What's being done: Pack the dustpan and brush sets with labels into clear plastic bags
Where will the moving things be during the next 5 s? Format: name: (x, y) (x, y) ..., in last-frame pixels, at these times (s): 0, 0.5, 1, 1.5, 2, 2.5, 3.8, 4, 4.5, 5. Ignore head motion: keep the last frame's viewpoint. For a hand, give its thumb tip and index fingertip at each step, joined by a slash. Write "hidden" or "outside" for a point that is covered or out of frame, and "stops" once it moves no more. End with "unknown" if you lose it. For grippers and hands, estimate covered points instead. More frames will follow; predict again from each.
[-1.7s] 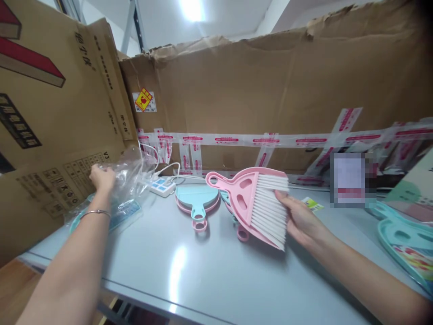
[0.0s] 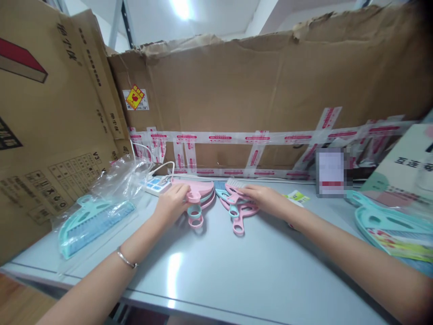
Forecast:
pink dustpan: (195, 191) (197, 191) (181, 191) stops
pink brush with white bristles: (238, 190) (248, 203) stops
teal dustpan: (389, 229) (351, 213) (321, 201) (220, 176) (235, 199) (236, 191) (202, 186) (195, 188) (192, 183) (208, 218)
teal brush with blue bristles: (394, 231) (355, 215) (325, 201) (222, 178) (238, 199) (239, 190) (236, 188) (231, 192) (242, 192) (242, 192)
green and yellow paper label: (402, 246) (360, 224) (330, 209) (229, 184) (246, 203) (253, 189) (287, 220) stops
clear plastic bag: (396, 239) (358, 224) (332, 214) (225, 185) (187, 150) (120, 178) stops
left hand: (195, 198)/(190, 195) (201, 197)/(197, 194) (234, 186)/(231, 185) (204, 173)/(200, 179) (143, 147)/(161, 158) (175, 164)/(164, 149) (200, 188)/(194, 188) (209, 204)/(196, 200) (185, 181)/(180, 181) (159, 162)/(159, 176)

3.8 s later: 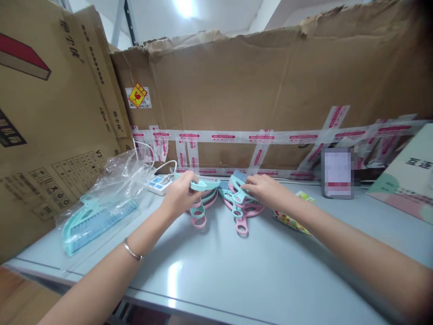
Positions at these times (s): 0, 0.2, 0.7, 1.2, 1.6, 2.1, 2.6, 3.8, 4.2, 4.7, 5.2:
teal dustpan: (205, 185) (198, 187) (195, 182) (215, 221) (237, 281) (232, 219) (230, 221) (232, 233) (234, 237) (234, 233) (235, 241)
teal brush with blue bristles: (239, 188) (234, 192) (246, 192) (246, 192) (246, 192) hidden hidden (232, 216) (233, 219) (232, 216) (232, 222)
left hand: (202, 187)/(196, 187) (212, 204)/(198, 199) (187, 180)/(182, 180) (162, 160)/(161, 175) (212, 148)/(218, 172) (222, 192)/(230, 182) (220, 196)/(230, 187) (231, 200)/(231, 190) (234, 204)/(233, 193) (233, 201)/(232, 193) (232, 199)/(228, 204)
right hand: (252, 190)/(245, 193) (250, 197)/(235, 195) (286, 198)/(284, 201) (287, 194)/(288, 199) (240, 223)/(230, 216) (263, 189)/(252, 194) unknown

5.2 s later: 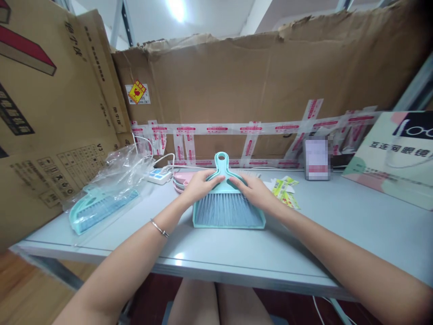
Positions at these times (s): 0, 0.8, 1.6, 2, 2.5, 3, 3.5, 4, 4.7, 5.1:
teal dustpan: (227, 200) (227, 201) (220, 189) (221, 191) (222, 187) (220, 183) (222, 180) (226, 179) (232, 177) (237, 177)
teal brush with blue bristles: (226, 197) (226, 197) (219, 186) (220, 189) (221, 184) (218, 180) (220, 177) (224, 175) (230, 174) (236, 174)
green and yellow paper label: (282, 190) (282, 190) (282, 190) (280, 190) (280, 162) (223, 195) (229, 190) (229, 183) (238, 180) (241, 179)
left hand: (225, 176)/(222, 183) (225, 176)/(217, 184) (216, 168)/(208, 174) (218, 171)/(211, 177) (213, 167)/(211, 170) (213, 164)/(209, 172) (210, 161)/(208, 169) (211, 160)/(210, 167) (232, 183)/(215, 167) (143, 155)/(140, 157)
right hand: (230, 178)/(225, 180) (230, 178)/(224, 181) (266, 199)/(252, 188) (280, 185)/(290, 187) (292, 158)/(297, 160) (230, 183)/(239, 181) (242, 177)/(248, 179) (241, 171)/(251, 170) (236, 176)/(238, 174) (241, 176)/(244, 169)

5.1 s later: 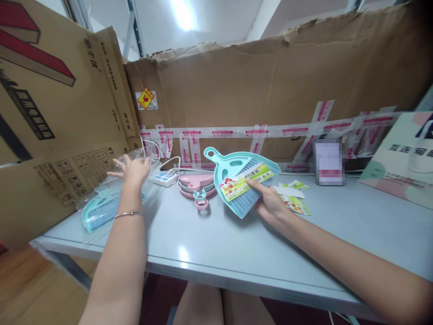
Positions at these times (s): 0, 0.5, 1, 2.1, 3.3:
teal dustpan: (242, 181) (241, 181) (236, 189) (252, 173) (251, 172)
teal brush with blue bristles: (241, 177) (240, 177) (235, 185) (250, 168) (248, 168)
green and yellow paper label: (246, 182) (247, 184) (243, 188) (257, 175) (257, 184)
clear plastic bag: (134, 168) (161, 148) (206, 159) (211, 158) (221, 159)
left hand: (151, 157)/(148, 160) (170, 154)/(172, 139) (192, 168)/(199, 148) (198, 159)/(201, 160) (243, 186)/(241, 178)
right hand: (246, 179)/(250, 172) (246, 180)/(246, 171) (241, 186)/(240, 179) (255, 176)/(258, 168) (255, 179)/(259, 175)

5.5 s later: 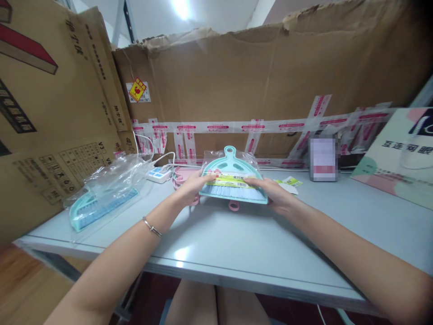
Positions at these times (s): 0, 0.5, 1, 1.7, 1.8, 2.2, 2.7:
teal dustpan: (232, 180) (234, 181) (235, 172) (235, 160) (235, 159) (230, 155) (230, 159)
teal brush with blue bristles: (231, 176) (233, 177) (234, 170) (232, 158) (233, 157) (228, 153) (230, 155)
green and yellow paper label: (230, 181) (232, 179) (233, 170) (233, 160) (234, 159) (227, 158) (229, 163)
left hand: (218, 177)/(217, 176) (220, 175)/(215, 172) (223, 181)/(220, 163) (219, 181)/(211, 154) (219, 191)/(215, 153) (215, 171)/(210, 168) (214, 170)/(201, 176)
right hand: (242, 181)/(242, 181) (243, 181)/(242, 181) (248, 176)/(240, 172) (251, 176)/(247, 173) (251, 176)/(248, 173) (250, 186)/(241, 159) (245, 177)/(261, 153)

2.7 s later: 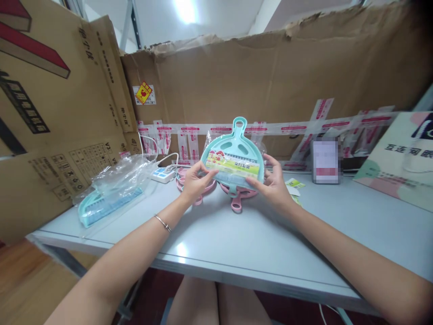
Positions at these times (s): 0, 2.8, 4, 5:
pink dustpan: (183, 174) (171, 156) (226, 198) (225, 191)
teal dustpan: (233, 160) (414, 226) stops
teal brush with blue bristles: (234, 156) (423, 228) stops
green and yellow paper label: (233, 163) hidden outside outside
clear plastic bag: (233, 160) (431, 240) stops
left hand: (218, 171)/(205, 176) (149, 129)/(147, 124) (212, 181)/(223, 175) (212, 181)/(222, 167)
right hand: (248, 177)/(263, 154) (351, 145)/(367, 132) (244, 188)/(237, 180) unknown

